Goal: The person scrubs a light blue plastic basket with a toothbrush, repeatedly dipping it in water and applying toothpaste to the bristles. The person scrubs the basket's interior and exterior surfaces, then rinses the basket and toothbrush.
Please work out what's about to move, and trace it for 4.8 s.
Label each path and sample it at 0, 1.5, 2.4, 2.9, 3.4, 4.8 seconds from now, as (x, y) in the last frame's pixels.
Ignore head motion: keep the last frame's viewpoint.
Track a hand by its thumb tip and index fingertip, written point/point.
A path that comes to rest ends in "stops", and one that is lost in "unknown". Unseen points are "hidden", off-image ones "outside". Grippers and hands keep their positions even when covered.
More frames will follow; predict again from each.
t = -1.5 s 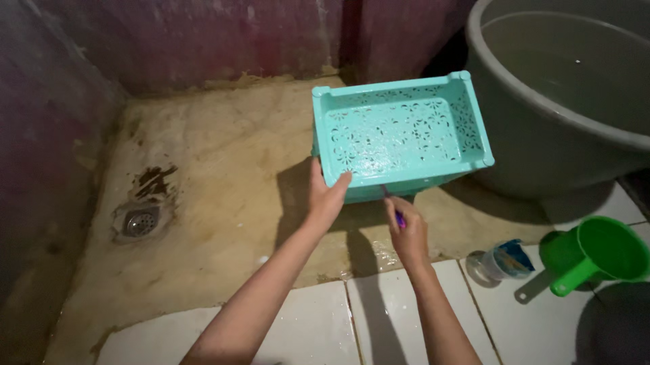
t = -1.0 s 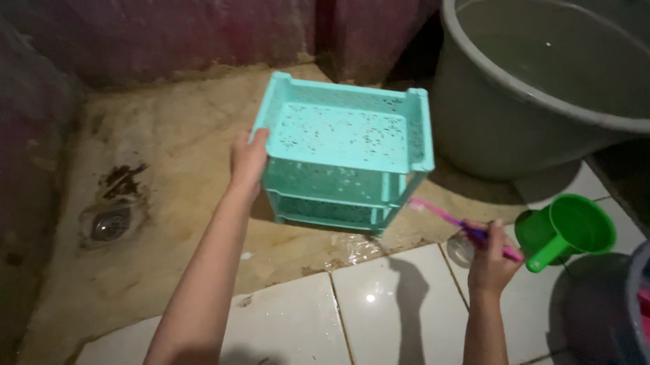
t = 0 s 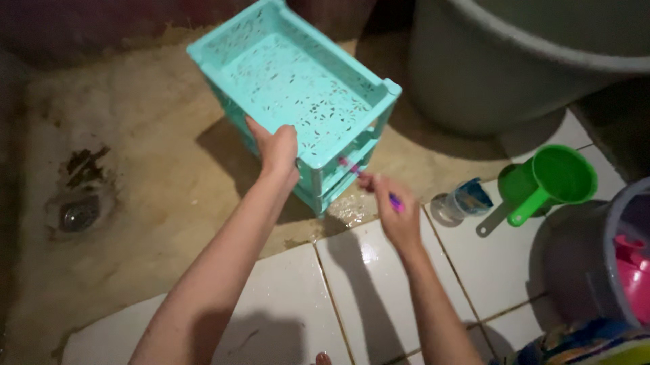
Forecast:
turquoise three-tier plastic basket rack: (297, 106) (327, 102) (331, 93) (335, 96) (331, 93) (313, 104)
pink and blue toothbrush: (370, 181) (373, 198) (370, 202) (369, 193) (386, 187) (434, 177)
left hand: (288, 133)/(257, 104) (300, 140)/(273, 109) (305, 137)/(279, 104) (307, 139)/(281, 107) (304, 135)/(279, 102) (377, 148)/(368, 136)
right hand: (378, 178)/(364, 179) (362, 188)/(357, 190) (364, 189)/(354, 193) (383, 180)/(372, 179) (393, 176)/(380, 178) (473, 192)/(458, 187)

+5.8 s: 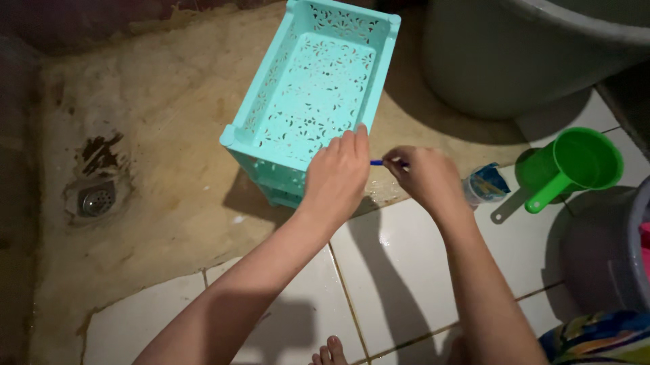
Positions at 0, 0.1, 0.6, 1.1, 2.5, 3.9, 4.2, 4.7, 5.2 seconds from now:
turquoise three-tier plastic basket rack: (310, 106) (309, 102) (311, 92) (309, 88) (349, 98) (347, 96) (346, 92) (345, 93) (339, 92)
pink and blue toothbrush: (378, 162) (372, 152) (355, 122) (342, 143) hidden hidden hidden hidden hidden
left hand: (351, 165)/(360, 127) (343, 161)/(353, 124) (312, 142)/(330, 116) (294, 123)/(243, 103) (363, 177)/(320, 148) (355, 172)/(314, 146) (351, 171)/(311, 148) (350, 169)/(313, 148) (343, 162)/(305, 142)
right hand: (388, 163)/(389, 160) (384, 150)/(384, 149) (364, 129)/(363, 130) (359, 141)/(361, 140) (409, 168)/(401, 153) (419, 150)/(406, 131) (425, 138)/(413, 120) (404, 155)/(393, 137) (379, 181)/(374, 170)

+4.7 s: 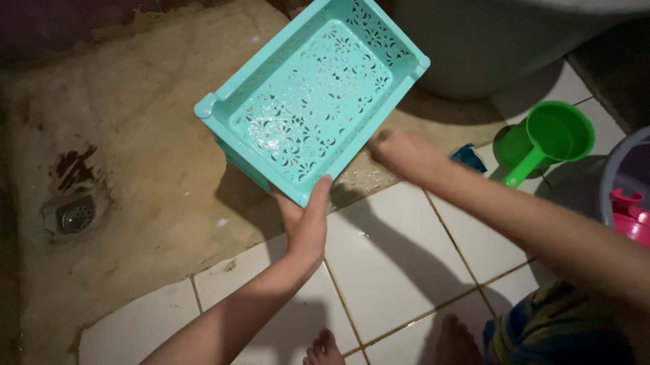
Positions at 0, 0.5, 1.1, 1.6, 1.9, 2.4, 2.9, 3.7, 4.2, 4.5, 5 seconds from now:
turquoise three-tier plastic basket rack: (311, 101) (304, 101) (305, 101) (308, 100) (304, 100) (306, 97) (278, 104) (290, 108) (285, 102) (287, 103) (304, 123)
pink and blue toothbrush: hidden hidden (342, 174) (345, 168) (346, 164) (381, 126) (338, 125) (304, 137) (288, 148) (290, 144) (315, 128)
left hand: (323, 180)/(284, 159) (315, 173)/(276, 154) (314, 175)/(274, 155) (316, 173)/(279, 155) (314, 173)/(278, 155) (315, 174)/(278, 154) (266, 152)/(252, 144) (233, 145)/(243, 149) (232, 140)/(236, 149) (230, 141)/(242, 148) (218, 123)/(224, 127)
right hand: (379, 155)/(367, 138) (356, 185)/(350, 174) (343, 182)/(336, 175) (374, 149)/(366, 137) (347, 167)/(344, 162) (369, 128)/(375, 129) (356, 133)/(355, 142) (321, 134)/(318, 122) (308, 131)/(301, 112) (305, 134)/(302, 118) (337, 132)/(329, 120)

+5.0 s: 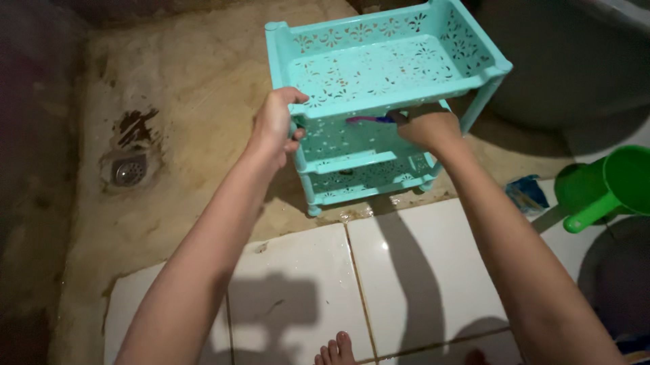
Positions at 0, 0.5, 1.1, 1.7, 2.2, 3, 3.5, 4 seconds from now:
turquoise three-tier plastic basket rack: (378, 106) (373, 101) (374, 99) (374, 94) (372, 98) (381, 100) (375, 102) (374, 105)
pink and blue toothbrush: (379, 120) (346, 108) (357, 102) (367, 96) (377, 97) hidden hidden hidden
left hand: (299, 93)/(301, 100) (288, 69)/(293, 76) (291, 70)/(295, 78) (289, 67)/(294, 75) (289, 69)/(294, 77) (297, 104)/(301, 102) (302, 123)/(270, 137) (304, 127)/(278, 126)
right hand: (400, 126)/(394, 115) (362, 104)/(360, 95) (353, 71)/(358, 56) (395, 72)/(390, 55) (401, 103)/(398, 97) (392, 115)/(392, 102) (370, 113)/(371, 95) (370, 115)/(370, 100)

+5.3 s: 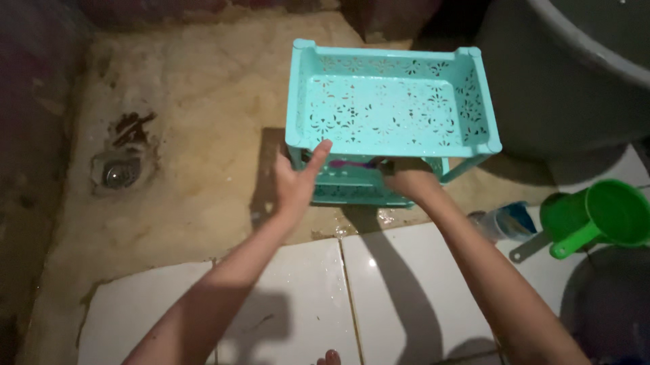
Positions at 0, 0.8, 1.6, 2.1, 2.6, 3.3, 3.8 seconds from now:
turquoise three-tier plastic basket rack: (388, 122) (398, 138) (394, 128) (393, 129) (393, 123) (396, 114) (401, 114)
pink and blue toothbrush: (361, 164) (443, 181) (443, 215) (391, 224) (436, 183) (348, 131) (347, 122)
left hand: (327, 145)/(302, 135) (379, 194)/(371, 182) (414, 209)/(394, 231) (337, 176)/(334, 155) (398, 201)/(378, 202) (384, 202)/(393, 206) (382, 210)/(392, 203)
right hand: (385, 170)/(380, 164) (428, 177)/(433, 170) (441, 230)/(443, 217) (391, 246)/(397, 236) (438, 192)/(440, 188) (387, 154)/(389, 139) (385, 140)/(387, 125)

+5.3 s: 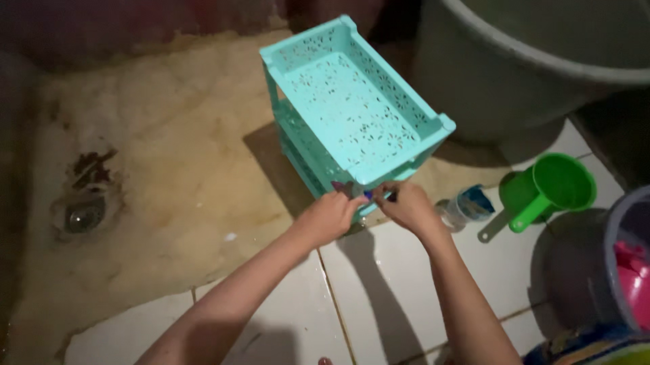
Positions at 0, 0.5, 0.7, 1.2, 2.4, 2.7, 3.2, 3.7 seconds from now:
turquoise three-tier plastic basket rack: (349, 122) (344, 129) (340, 130) (337, 130) (338, 149) (339, 151) (341, 150) (337, 141)
pink and blue toothbrush: (367, 195) (391, 200) (410, 186) (380, 200) (381, 224) (381, 231) (333, 233) (356, 220)
left hand: (352, 208)/(363, 202) (340, 170)/(339, 172) (336, 167)/(333, 173) (323, 135)/(320, 148) (334, 157)/(312, 139) (318, 178)/(304, 166) (314, 188)/(298, 198) (309, 192)/(296, 195)
right hand: (376, 196)/(379, 190) (405, 220)/(403, 208) (418, 200)/(419, 191) (391, 214)/(390, 201) (393, 236)/(393, 229) (387, 240)/(386, 228) (339, 244)/(341, 234) (361, 233)/(358, 228)

